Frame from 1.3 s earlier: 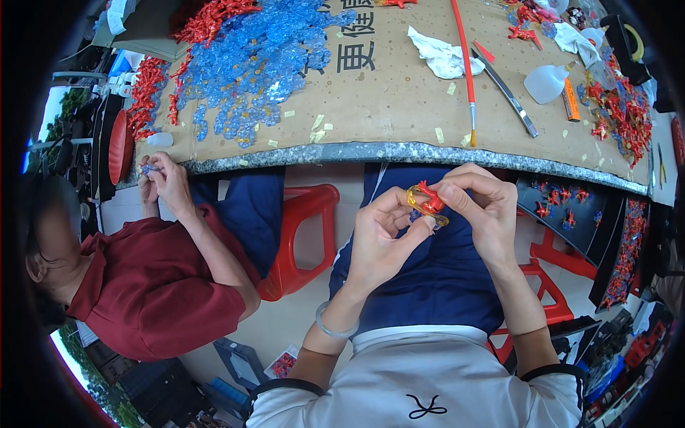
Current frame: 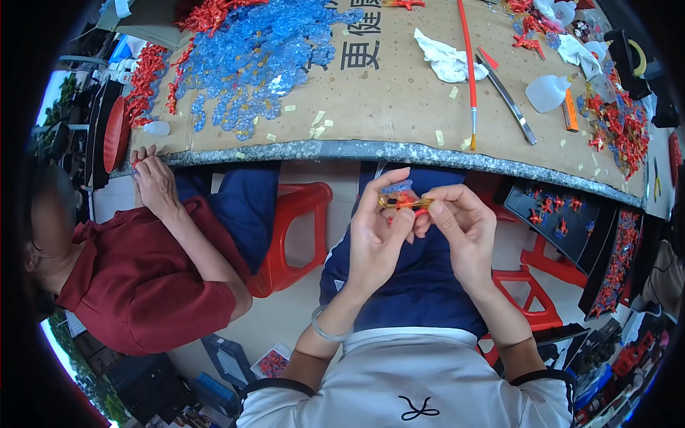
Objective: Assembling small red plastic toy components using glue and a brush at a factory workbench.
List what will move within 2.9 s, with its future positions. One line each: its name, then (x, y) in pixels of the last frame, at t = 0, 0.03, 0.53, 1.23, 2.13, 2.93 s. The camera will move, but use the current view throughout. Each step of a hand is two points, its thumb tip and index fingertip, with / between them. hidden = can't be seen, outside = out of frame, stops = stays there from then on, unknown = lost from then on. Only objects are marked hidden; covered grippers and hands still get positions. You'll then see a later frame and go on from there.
red toy figure with gold ring and blue base: (402, 200) (401, 201) (411, 214) (404, 213) (400, 214) (417, 220)
left hand: (416, 211)/(403, 169) (414, 210)/(403, 170) (416, 227)/(410, 180) (406, 219)/(400, 178) (407, 225)/(397, 188) (422, 236)/(399, 188)
right hand: (439, 198)/(431, 193) (436, 202)/(429, 196) (431, 210)/(433, 206) (419, 215)/(422, 205) (422, 211)/(424, 210) (416, 233)/(436, 225)

